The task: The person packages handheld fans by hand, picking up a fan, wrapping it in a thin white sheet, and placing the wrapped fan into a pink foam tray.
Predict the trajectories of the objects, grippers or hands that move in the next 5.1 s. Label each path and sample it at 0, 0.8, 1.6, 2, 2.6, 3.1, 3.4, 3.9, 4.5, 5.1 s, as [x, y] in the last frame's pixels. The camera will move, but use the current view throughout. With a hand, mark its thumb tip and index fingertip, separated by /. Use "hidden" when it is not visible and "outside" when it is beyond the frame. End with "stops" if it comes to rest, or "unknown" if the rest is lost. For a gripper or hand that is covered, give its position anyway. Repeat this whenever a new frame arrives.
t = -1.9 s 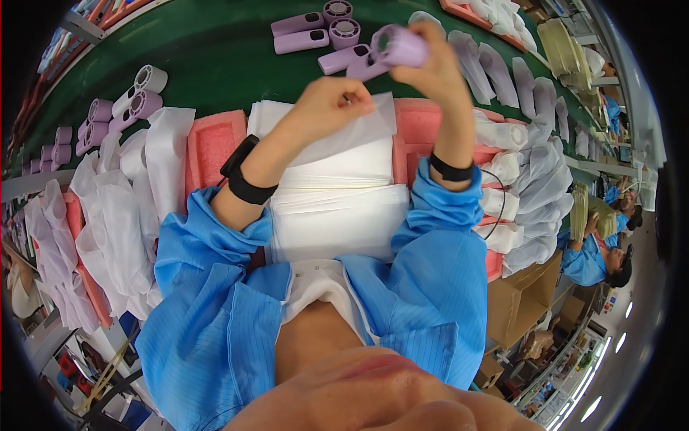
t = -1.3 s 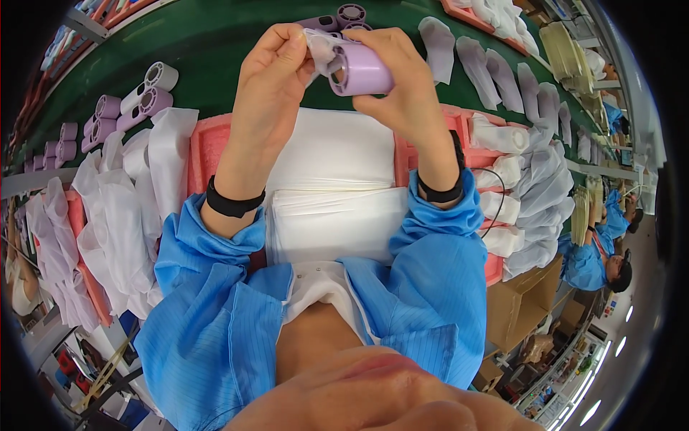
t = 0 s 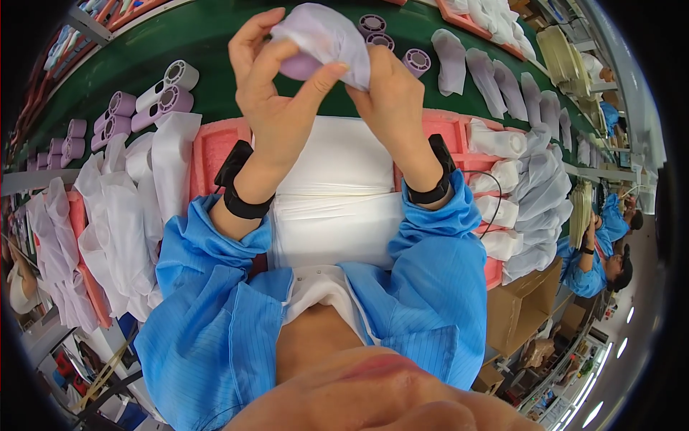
purple handheld fan: [321, 52] [447, 49] [499, 87] stops
purple handheld fan: [413, 62] [413, 62] [424, 65] [452, 80] [354, 62] [342, 58] [369, 57] [348, 35] [328, 53] [413, 36]
purple handheld fan: [377, 42] [377, 42] [377, 42] [377, 42] [377, 42] [377, 42] [377, 42] [377, 42] [377, 42] [414, 61]
thin white wrapping sleeve: [328, 38] [445, 46] [499, 87] stops
thin white wrapping sleeve: [339, 153] [339, 153] [339, 153] [344, 126] [312, 60] [324, 50] [364, 48] [359, 30] [326, 49] [413, 36]
left hand: [333, 60]/[311, 33] [380, 136]/[372, 127] [383, 151]/[377, 144] [367, 86]/[366, 90] [309, 45]/[311, 43] [352, 80]/[354, 68] [359, 84]/[361, 49] [340, 57]/[313, 23] [303, 43]/[286, 37] [384, 149]/[376, 141]
right hand: [355, 75]/[368, 56] [444, 62]/[460, 51] [432, 65]/[446, 51] [461, 90]/[489, 53] [386, 86]/[418, 40] [342, 81]/[348, 30] [355, 66]/[378, 30] [349, 81]/[359, 53] [333, 89]/[341, 73] [424, 66]/[440, 57]

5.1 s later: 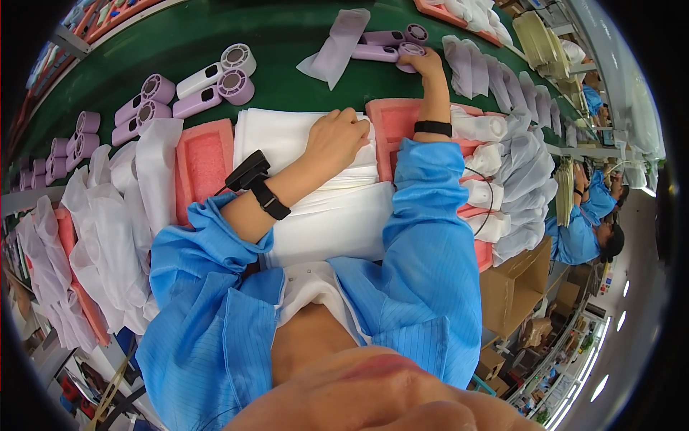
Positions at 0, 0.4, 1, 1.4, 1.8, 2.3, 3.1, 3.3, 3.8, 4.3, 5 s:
purple handheld fan: [392, 54] [450, 60] [373, 79] [430, 63] [364, 96] [308, 82] [333, 52] [353, 55] [324, 35] [301, 43] [325, 41]
thin white wrapping sleeve: [293, 138] [330, 123] [308, 66] [316, 71] [318, 100] [308, 61] [324, 42] [351, 46] [347, 29] [335, 32] [355, 30]
left hand: [366, 142]/[358, 135] [346, 96]/[343, 93] [297, 41]/[306, 45] [299, 44]/[304, 43] [320, 69]/[327, 62] [313, 54]/[314, 55] [343, 78]/[338, 70] [344, 83]/[345, 57] [319, 55]/[292, 11] [287, 44]/[298, 17] [291, 50]/[302, 4]
right hand: [402, 58]/[417, 48] [458, 73]/[465, 54] [394, 100]/[410, 55] [423, 90]/[468, 52] [391, 116]/[408, 81] [333, 95]/[325, 56] [335, 68]/[353, 26] [337, 64]/[368, 26] [334, 78]/[340, 42] [330, 72]/[351, 51] [341, 64]/[351, 40]

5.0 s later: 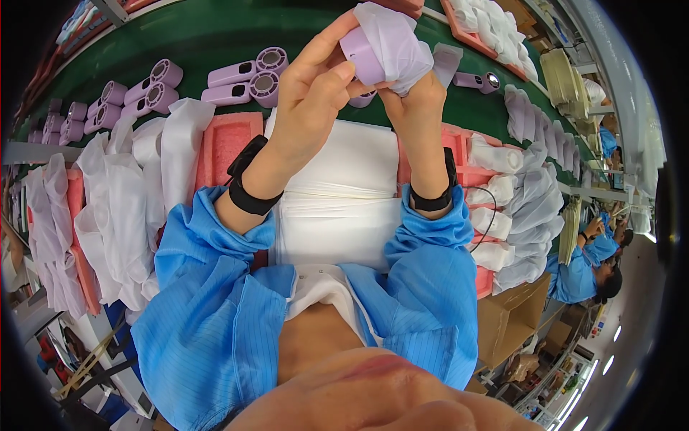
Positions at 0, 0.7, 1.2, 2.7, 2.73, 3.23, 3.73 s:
purple handheld fan: [383, 56] [366, 52] [349, 74] [380, 99] [380, 97] [395, 82] [393, 78]
thin white wrapping sleeve: [396, 48] [380, 46] [361, 81] [394, 100] [395, 98] [412, 86] [412, 78]
left hand: [340, 57]/[354, 15] [369, 66]/[349, 16] [357, 66]/[347, 23] [366, 74]/[385, 57] [359, 66]/[382, 53] [370, 70]/[392, 51] [383, 105]/[381, 43]
right hand: [377, 78]/[390, 57] [357, 87]/[370, 59] [511, 79]/[522, 69] [359, 105]/[380, 68] [359, 104]/[378, 67] [362, 101]/[393, 65] [361, 103]/[393, 56]

